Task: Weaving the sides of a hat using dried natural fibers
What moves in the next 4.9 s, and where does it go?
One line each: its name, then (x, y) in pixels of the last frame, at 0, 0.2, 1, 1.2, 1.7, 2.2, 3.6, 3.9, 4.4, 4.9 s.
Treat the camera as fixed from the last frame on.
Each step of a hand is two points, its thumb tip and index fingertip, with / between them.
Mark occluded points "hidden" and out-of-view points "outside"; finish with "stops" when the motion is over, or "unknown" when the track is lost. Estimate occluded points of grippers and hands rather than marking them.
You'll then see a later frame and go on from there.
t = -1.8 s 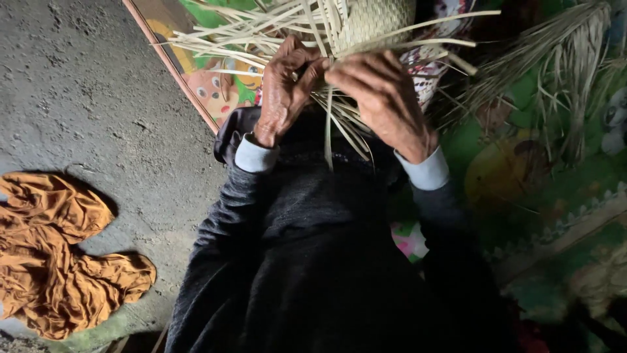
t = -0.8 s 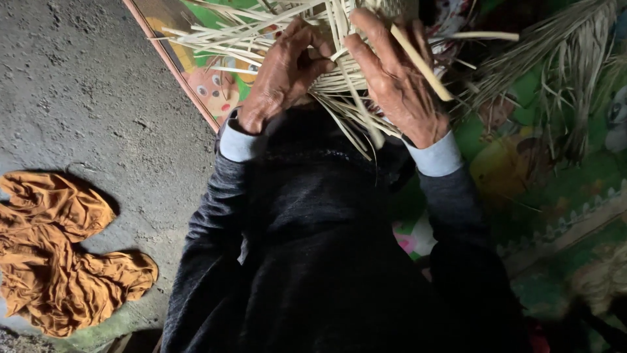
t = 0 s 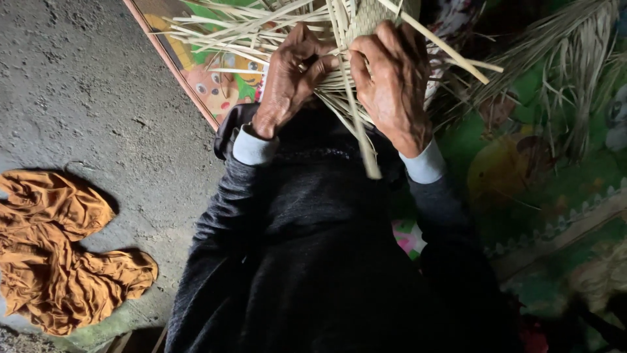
left hand: (340, 63)/(337, 59) (340, 61)/(333, 65) (333, 55)/(326, 53) (336, 57)/(330, 54) (332, 58)/(331, 47) (331, 60)/(327, 59) (341, 59)/(336, 59) (341, 58)/(336, 51) (333, 53)/(330, 62) (330, 56)/(328, 65)
right hand: (354, 49)/(354, 48) (354, 45)/(354, 46) (524, 40)/(520, 26) (363, 75)/(354, 53) (346, 119)/(330, 128) (327, 51)/(324, 45) (351, 48)/(358, 52) (358, 50)/(361, 52) (433, 14)/(438, 14) (333, 75)/(334, 52)

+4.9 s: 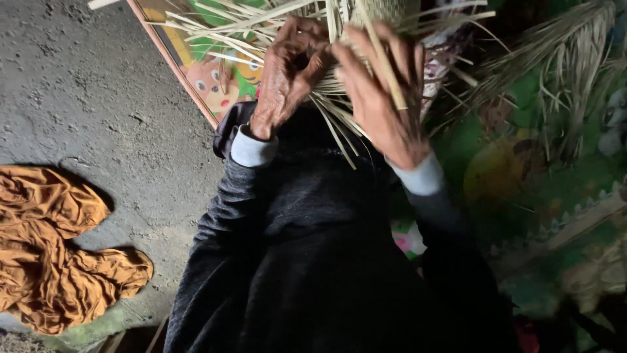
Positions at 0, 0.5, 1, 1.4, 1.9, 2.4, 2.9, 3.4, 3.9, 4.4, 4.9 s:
partly woven straw hat: (364, 22) (351, 26) (351, 23) (353, 21) (353, 22) (360, 20) (370, 21) (375, 10) (370, 14) (360, 15) (336, 20)
left hand: (332, 51)/(329, 60) (317, 56)/(327, 45) (334, 60)/(324, 54) (328, 49)/(330, 55) (326, 62)/(318, 70) (321, 69)/(325, 69) (327, 26)/(332, 34) (344, 17)/outside outside outside (194, 22)/(183, 3)
right hand: (334, 69)/(336, 46) (343, 40)/(345, 38) (345, 45)/(347, 41) (346, 43)/(348, 43) (341, 50)/(345, 52) (336, 60)/(341, 61) (347, 61)/(349, 58) (354, 55)/(357, 49) (353, 50)/(351, 48) (349, 49)/(353, 50) (331, 57)/(340, 61)

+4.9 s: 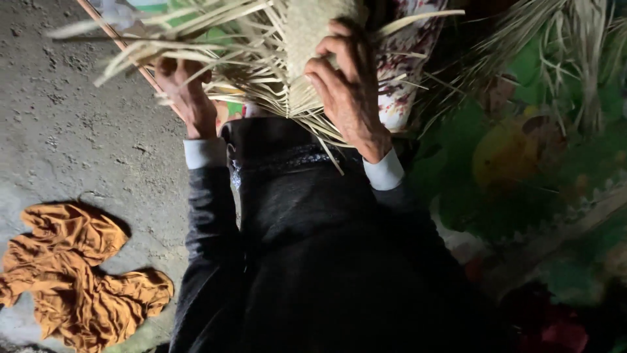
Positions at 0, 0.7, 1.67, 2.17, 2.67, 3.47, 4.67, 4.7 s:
partly woven straw hat: (309, 35) (312, 40) (322, 32) (316, 36) (307, 47) (305, 4) (308, 14) (308, 13)
left hand: (182, 57)/(175, 41) (168, 183)/(124, 107) (298, 98)/(304, 92) (296, 104)/(301, 87) (279, 88)/(279, 89) (274, 77)/(278, 78) (287, 113)/(280, 87) (287, 113)/(279, 86)
right hand: (304, 71)/(311, 73) (309, 66)/(314, 66) (273, 49)/(290, 13) (276, 41)/(282, 34) outside (274, 75)/(286, 71) (284, 67)/(287, 69) (285, 68)/(287, 69)

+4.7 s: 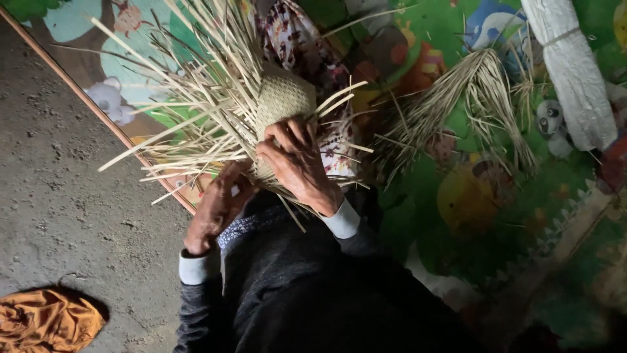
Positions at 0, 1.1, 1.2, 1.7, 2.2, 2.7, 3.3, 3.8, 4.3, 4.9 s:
left hand: (264, 186)/(255, 165) (258, 165)/(257, 165) (256, 163)/(256, 166) (254, 163)/(255, 162) (253, 165)/(255, 162) (254, 162)/(253, 167) (257, 163)/(252, 162) (255, 156)/(252, 153) (261, 163)/(260, 165) (264, 164)/(260, 160)
right hand: (258, 151)/(260, 152) (258, 150)/(261, 150) (258, 150)/(260, 150) (258, 150)/(256, 149) (248, 153)/(253, 151) (246, 155)/(255, 156) (254, 157)/(255, 157) (268, 165)/(262, 166) (262, 160)/(248, 162) (265, 153)/(249, 154)

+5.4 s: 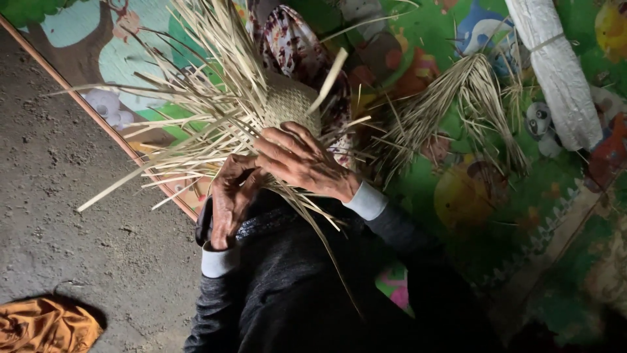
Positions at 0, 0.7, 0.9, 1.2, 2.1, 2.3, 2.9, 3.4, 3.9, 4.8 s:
right hand: (268, 160)/(257, 158) (272, 158)/(266, 157) (268, 156)/(269, 158) (272, 157)/(278, 161) (277, 164)/(277, 161) (297, 151)/(295, 136) (289, 157)/(284, 155) (272, 160)/(278, 156) (271, 162)/(279, 163) (271, 163)/(268, 158)

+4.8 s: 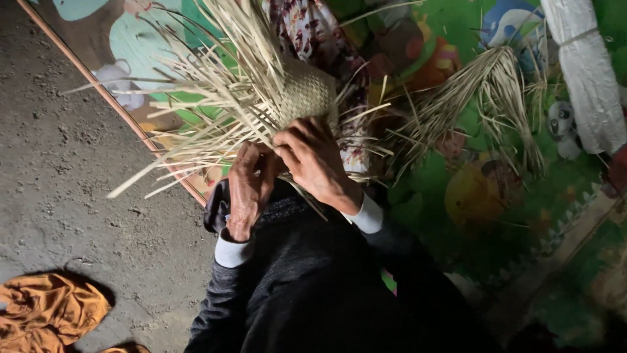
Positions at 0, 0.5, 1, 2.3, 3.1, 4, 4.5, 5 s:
left hand: (272, 154)/(272, 156) (268, 154)/(266, 154) (267, 152)/(268, 153) (279, 144)/(274, 143) (278, 144)/(274, 138) (276, 146)/(271, 150) (274, 146)/(271, 150) (272, 146)/(281, 143)
right hand: (277, 148)/(275, 143) (277, 136)/(262, 140) (271, 135)/(253, 141) (286, 130)/(282, 133) (286, 130)/(289, 132) (284, 133)/(287, 133) (327, 110)/(319, 106) (424, 59)/(425, 56)

